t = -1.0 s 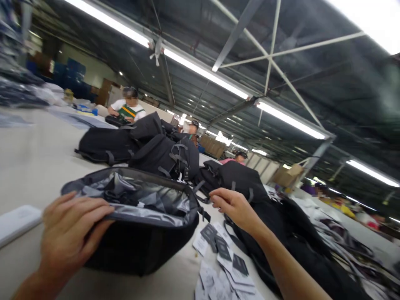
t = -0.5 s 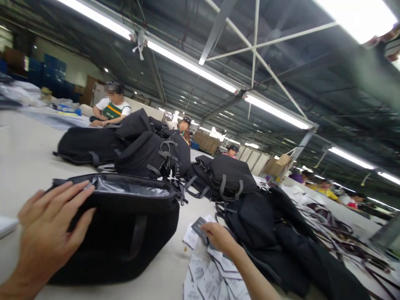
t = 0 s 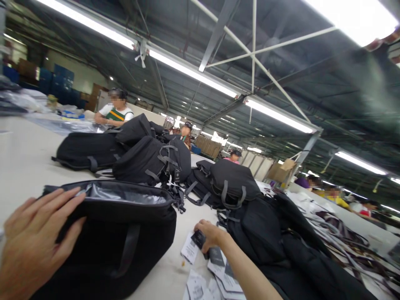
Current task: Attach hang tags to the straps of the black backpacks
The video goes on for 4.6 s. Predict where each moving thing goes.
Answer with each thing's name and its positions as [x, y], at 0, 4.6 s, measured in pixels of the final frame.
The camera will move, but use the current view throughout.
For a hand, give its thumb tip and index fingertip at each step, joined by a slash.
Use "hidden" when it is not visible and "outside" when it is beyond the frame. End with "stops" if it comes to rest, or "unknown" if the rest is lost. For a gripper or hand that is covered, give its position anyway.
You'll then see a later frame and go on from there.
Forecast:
right hand: [207, 253]/[193, 232] outside

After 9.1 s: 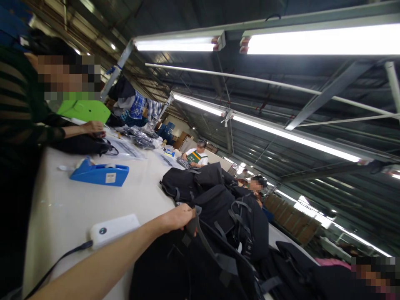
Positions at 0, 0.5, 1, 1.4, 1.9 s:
black bag with silver lining and gray handles: [184, 268] [188, 255] [181, 259] [185, 262] [183, 262]
black hang tag with white logo: hidden hidden [189, 262] [198, 259] [188, 263]
left hand: [203, 208]/[198, 233] [204, 218]/[207, 240] [195, 224]/[188, 235] [193, 228]/[193, 235] [201, 231]/[194, 231]

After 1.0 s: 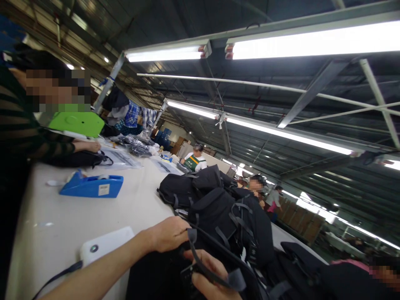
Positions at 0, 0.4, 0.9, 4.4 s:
black bag with silver lining and gray handles: [178, 273] [183, 276] [182, 277] [197, 259]
black hang tag with white logo: [187, 276] [197, 271] [187, 278] [192, 270]
left hand: [191, 233]/[185, 246] [190, 237]/[191, 244] [201, 240]/[193, 241] [193, 244]/[194, 249]
right hand: [197, 273]/[189, 261] [198, 260]/[196, 260] [197, 251]/[192, 243] unknown

